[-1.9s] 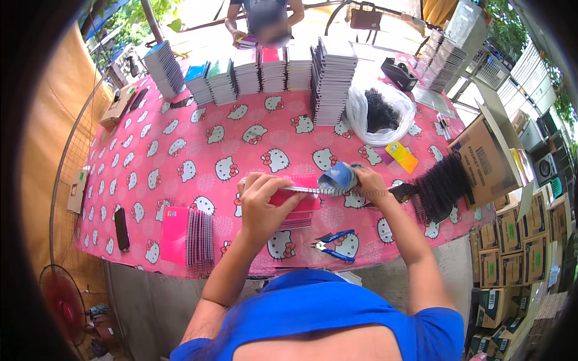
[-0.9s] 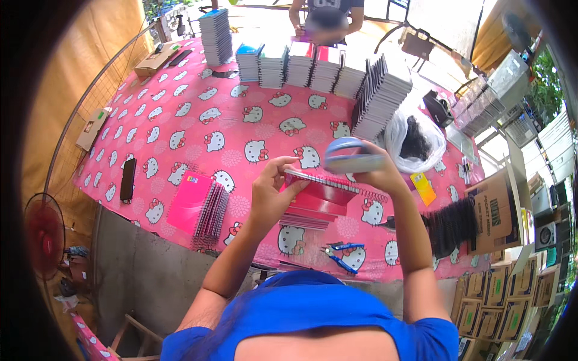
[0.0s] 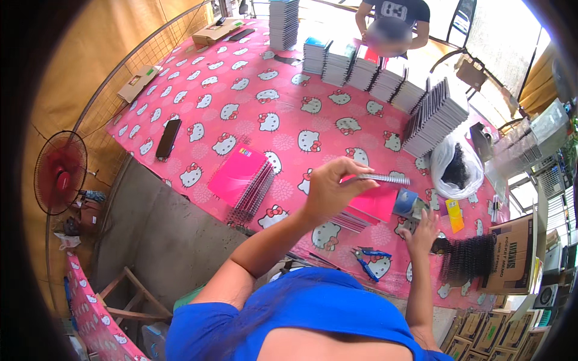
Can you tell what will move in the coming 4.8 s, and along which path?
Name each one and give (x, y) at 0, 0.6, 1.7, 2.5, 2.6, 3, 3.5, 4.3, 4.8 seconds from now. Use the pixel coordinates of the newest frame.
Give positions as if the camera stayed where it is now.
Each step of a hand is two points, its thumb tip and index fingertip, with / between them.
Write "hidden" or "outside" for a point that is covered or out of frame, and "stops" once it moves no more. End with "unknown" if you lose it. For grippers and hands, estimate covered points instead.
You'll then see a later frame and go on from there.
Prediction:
blue slide sandal: (411, 207) (411, 207) (411, 207) (411, 207) (411, 207) (411, 207) (412, 205) (446, 209) (446, 209)
blue-handled cutting pliers: (368, 260) (382, 236) (371, 251) stops
pink notebook: (375, 185) (369, 192) (241, 167) (234, 171) stops
black spiral coil: (383, 179) (379, 199) hidden hidden hidden hidden hidden hidden hidden
left hand: (366, 186)/(365, 174) (362, 215)/(365, 207) (205, 172)/(219, 164) (195, 179)/(200, 163) (265, 176)/(271, 162) (346, 185)/(339, 151) (376, 195)/(377, 189) (382, 198)/(380, 189) (382, 200)/(381, 189)
right hand: (401, 229)/(417, 213) (378, 247)/(394, 227) (276, 135)/(272, 140) (394, 141)/(407, 135) (399, 181)/(409, 176) (386, 203)/(399, 197) (414, 216)/(432, 207) (401, 214)/(406, 202) (395, 209)/(395, 198)

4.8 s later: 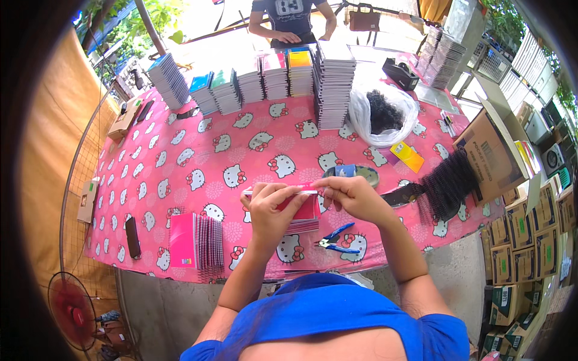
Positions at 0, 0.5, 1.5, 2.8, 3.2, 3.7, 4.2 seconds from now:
blue slide sandal: (352, 174) (352, 174) (349, 167) (334, 178) (328, 188) stops
blue-handled cutting pliers: (335, 241) (335, 241) (335, 241) (335, 241) (337, 241) (317, 237) (332, 248)
pink notebook: (291, 197) (288, 199) (294, 196) (291, 193) (286, 196) (287, 198) (159, 252)
black spiral coil: (323, 191) (313, 193) (331, 196) (294, 184) (302, 195) (305, 199) (162, 244)
left hand: (305, 197)/(298, 188) (302, 199)/(295, 190) (305, 194)/(297, 183) (266, 193)/(263, 185) (301, 217)/(292, 208) (296, 216)/(296, 210) (133, 222)/(131, 212)
right hand: (322, 197)/(318, 187) (309, 198)/(315, 185) (363, 183)/(367, 172) (353, 186)/(354, 167) (335, 249)/(339, 233) (321, 229)/(314, 235) (399, 199)/(407, 193)

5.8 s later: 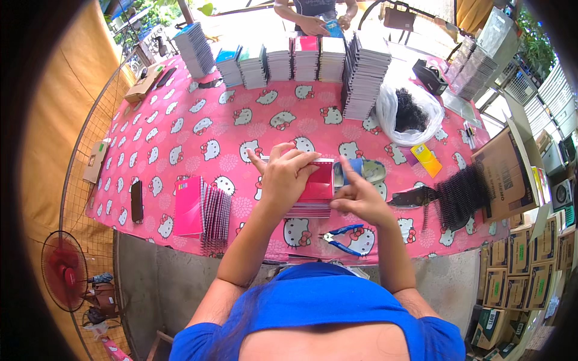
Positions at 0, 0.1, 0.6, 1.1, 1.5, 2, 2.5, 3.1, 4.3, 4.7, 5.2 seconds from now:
blue slide sandal: (361, 171) (361, 171) (361, 171) (361, 171) (372, 160) (382, 149) (390, 140) (330, 142) (350, 170) stops
blue-handled cutting pliers: (341, 238) (341, 238) (341, 238) (341, 238) (341, 238) (341, 238) (341, 238) (341, 238) (343, 233) (328, 222) (324, 242)
pink notebook: (309, 176) (309, 176) (307, 175) (307, 172) (306, 172) (307, 177) (314, 177) (312, 176) (304, 179) (304, 182) (195, 189)
black spiral coil: (338, 204) (327, 207) (345, 165) (337, 165) (333, 165) (328, 170) (351, 179) (324, 170) (317, 183) (318, 184) hidden
left hand: (316, 168)/(317, 157) (314, 170)/(317, 158) (320, 170)/(313, 159) (319, 169)/(308, 160) (317, 171)/(309, 162) (320, 176)/(312, 169) (325, 179)/(311, 167) (295, 171)/(288, 151) (305, 202)/(304, 189) (305, 202)/(302, 199) (173, 205)/(172, 214)
right hand: (333, 207)/(340, 161) (324, 209)/(332, 159) (344, 167)/(344, 155) (340, 171)/(341, 166) (327, 166)/(334, 157) (340, 160)/(338, 153) (373, 156)/(372, 140) (349, 153)/(342, 136) (337, 234)/(344, 221) (325, 225)/(338, 204) (331, 240)/(336, 229)

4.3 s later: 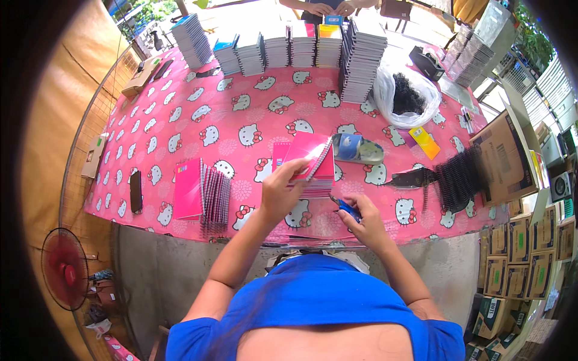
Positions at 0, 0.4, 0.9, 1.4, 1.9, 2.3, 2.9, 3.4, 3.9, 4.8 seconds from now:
blue slide sandal: (358, 150) (358, 150) (358, 150) (358, 150) (358, 150) (358, 150) (358, 150) (358, 150) (358, 150) (356, 135)
blue-handled cutting pliers: (346, 208) (332, 192) (328, 220) (336, 220) stops
pink notebook: (307, 154) (307, 156) (197, 165) (189, 185) (187, 190) stops
black spiral coil: hidden hidden hidden hidden hidden hidden (372, 165) (357, 154) (341, 151) (351, 159)
left hand: (307, 179)/(306, 165) (307, 179)/(305, 174) (175, 184)/(174, 193) (171, 200)/(178, 190) (175, 199)/(170, 199) (279, 146)/(277, 128) (314, 153)/(311, 147) (325, 156)/(313, 151) stops
right hand: (340, 212)/(346, 199) (329, 200)/(341, 179) (333, 220)/(338, 208) (189, 183)/(192, 160) (208, 176)/(211, 159) (420, 176)/(431, 176) (366, 169)/(365, 158) (350, 157)/(347, 148) (339, 155)/(342, 145) (368, 154)/(374, 144)

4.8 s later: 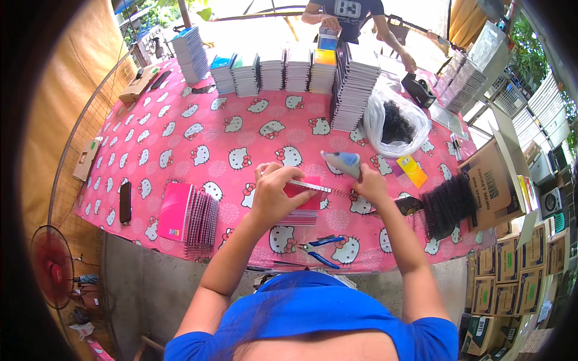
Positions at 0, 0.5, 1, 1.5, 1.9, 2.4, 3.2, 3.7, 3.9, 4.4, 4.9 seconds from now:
blue slide sandal: (343, 163) (338, 159) (307, 162) (339, 197) stops
blue-handled cutting pliers: (320, 250) (320, 250) (320, 250) (320, 250) (331, 238) (310, 237) (335, 244) stops
pink notebook: (300, 190) (304, 189) (300, 189) (285, 175) (291, 185) (286, 192) (178, 216) (172, 209) stops
black spiral coil: (336, 191) (326, 185) (311, 185) (291, 167) (304, 188) (302, 196) hidden hidden hidden hidden hidden
black spiral coil: hidden hidden hidden hidden hidden hidden hidden (376, 199) (357, 194) (346, 180) (327, 179)
left hand: (312, 190)/(300, 180) (308, 189)/(297, 166) (275, 183)/(269, 165) (286, 184)/(277, 179) (300, 208)/(294, 201) (294, 211)/(292, 208) (199, 183)/(197, 165) (303, 177)/(300, 172) (302, 171)/(303, 166) (305, 178)/(303, 173) (307, 185)/(303, 176)
right hand: (355, 183)/(361, 173) (348, 176)/(344, 162) (329, 170)/(322, 156) (335, 238)/(338, 221) (326, 245)/(331, 228) (315, 225)/(305, 226) (407, 210)/(416, 207) (369, 198)/(365, 188) (348, 195)/(346, 184) (335, 180)/(335, 169) (326, 181)/(328, 172)

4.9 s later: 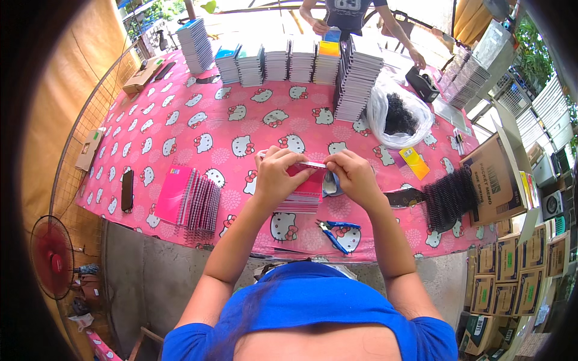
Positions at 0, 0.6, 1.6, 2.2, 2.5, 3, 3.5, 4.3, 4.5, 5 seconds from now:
blue slide sandal: (331, 183) (346, 178) (327, 142) (343, 149) (343, 165) stops
blue-handled cutting pliers: (335, 232) (335, 232) (335, 232) (335, 232) (329, 230) (324, 214) (329, 231) (336, 231) stops
pink notebook: (301, 174) (303, 176) (303, 173) (304, 170) (290, 170) (298, 176) (170, 183) (177, 196) stops
black spiral coil: (329, 165) (326, 170) (313, 164) (305, 161) (307, 175) (311, 182) hidden hidden hidden hidden
black spiral coil: hidden hidden hidden hidden hidden hidden hidden (426, 186) (418, 180) (350, 171)
left hand: (308, 171)/(305, 162) (313, 173)/(305, 159) (293, 164)/(286, 148) (278, 169)/(275, 157) (305, 192)/(300, 185) (307, 196)/(301, 189) (143, 193)/(145, 203) (305, 161)/(303, 149) (308, 158)/(305, 151) (311, 175)/(307, 164)
right hand: (327, 167)/(330, 158) (363, 179)/(360, 167) (338, 155)/(329, 138) (357, 164)/(363, 150) (332, 235)/(340, 214) (325, 221)/(332, 200) (335, 234)/(340, 220) (422, 184)/(426, 185) (411, 177)/(412, 176) (340, 170)/(340, 159)

